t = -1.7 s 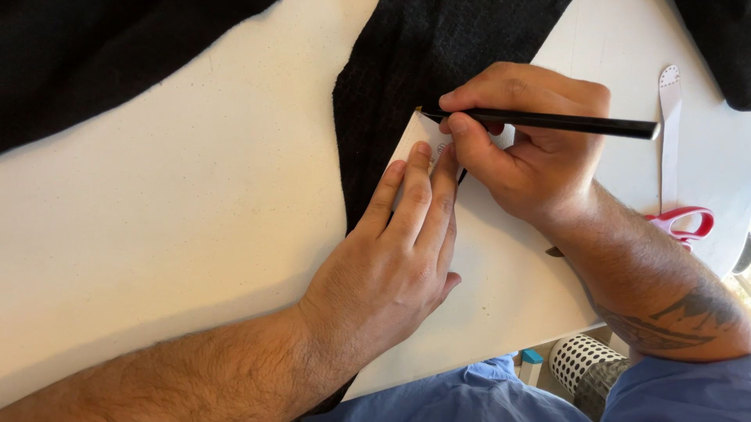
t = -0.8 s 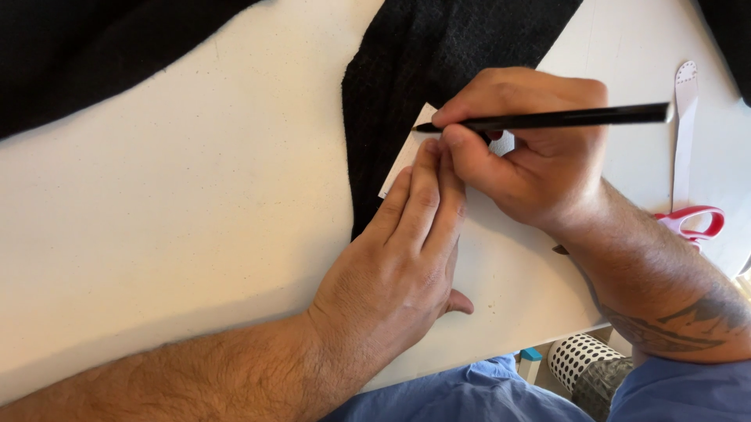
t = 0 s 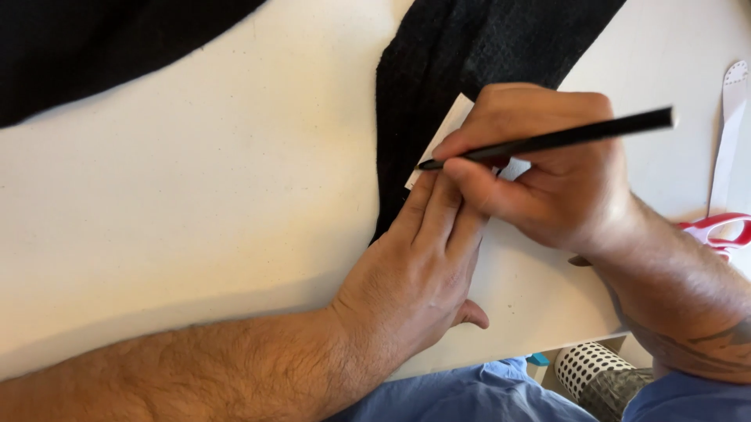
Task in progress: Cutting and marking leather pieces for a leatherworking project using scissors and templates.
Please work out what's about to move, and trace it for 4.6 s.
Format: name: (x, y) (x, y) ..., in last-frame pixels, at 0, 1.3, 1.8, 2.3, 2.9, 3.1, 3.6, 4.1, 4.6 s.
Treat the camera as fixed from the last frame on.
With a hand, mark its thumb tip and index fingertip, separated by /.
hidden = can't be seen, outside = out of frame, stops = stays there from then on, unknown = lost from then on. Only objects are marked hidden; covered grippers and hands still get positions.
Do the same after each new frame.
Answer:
black pen: (546, 141) (522, 178) (658, 163) (564, 218) (553, 217) (536, 231) (538, 234) (553, 227) (567, 223)
left hand: (477, 323)/(485, 181) (482, 320)/(474, 198) (459, 203)/(464, 189) (451, 183)/(450, 190) (454, 177)/(451, 191) (448, 174)/(432, 188) (437, 175)/(430, 183) (438, 177)/(441, 190) (476, 207)/(447, 207)
right hand: (450, 136)/(444, 142) (430, 185)/(424, 175) (604, 171)/(585, 157) (470, 230)/(462, 220) (449, 217)/(443, 207) (442, 222)/(434, 205) (443, 223)/(433, 202) (456, 224)/(451, 214) (477, 230)/(476, 230)

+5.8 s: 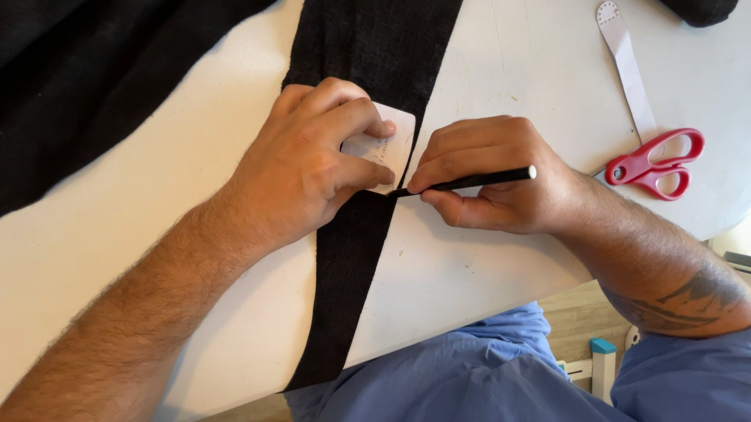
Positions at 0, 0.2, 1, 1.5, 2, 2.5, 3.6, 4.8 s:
black pen: (465, 182) (465, 185) (462, 171) (460, 154) (458, 158) (465, 141) (455, 129) (444, 100)
left hand: (389, 180)/(391, 184) (387, 179)/(392, 186) (387, 176)/(394, 184) (390, 177)/(389, 187) (396, 175)/(391, 185) (396, 180)/(391, 185) (389, 181)/(386, 185) (402, 163)/(392, 168)
right hand: (420, 193)/(410, 189) (420, 195)/(411, 190) (418, 185)/(412, 183) (413, 170)/(409, 171) (408, 178)/(403, 177) (419, 162)/(416, 166) (413, 154)/(414, 157) (425, 114)/(424, 125)

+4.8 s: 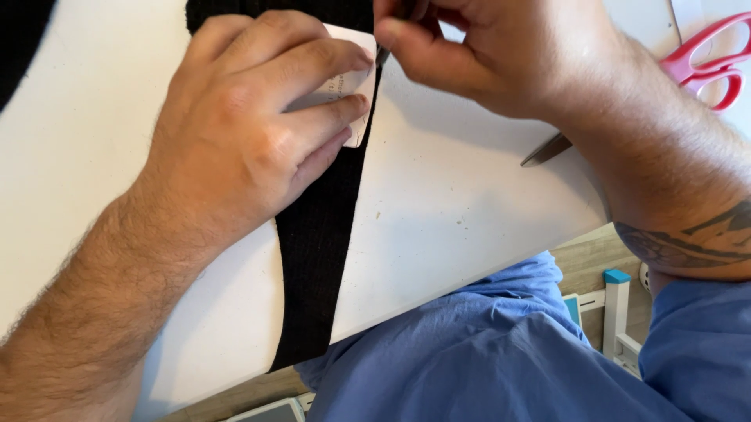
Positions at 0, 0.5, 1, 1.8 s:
black pen: (413, 9) (417, 1) outside (414, 3)
left hand: (365, 105)/(353, 112) (368, 97)/(350, 105) (359, 99)/(368, 84) (358, 99)/(371, 75)

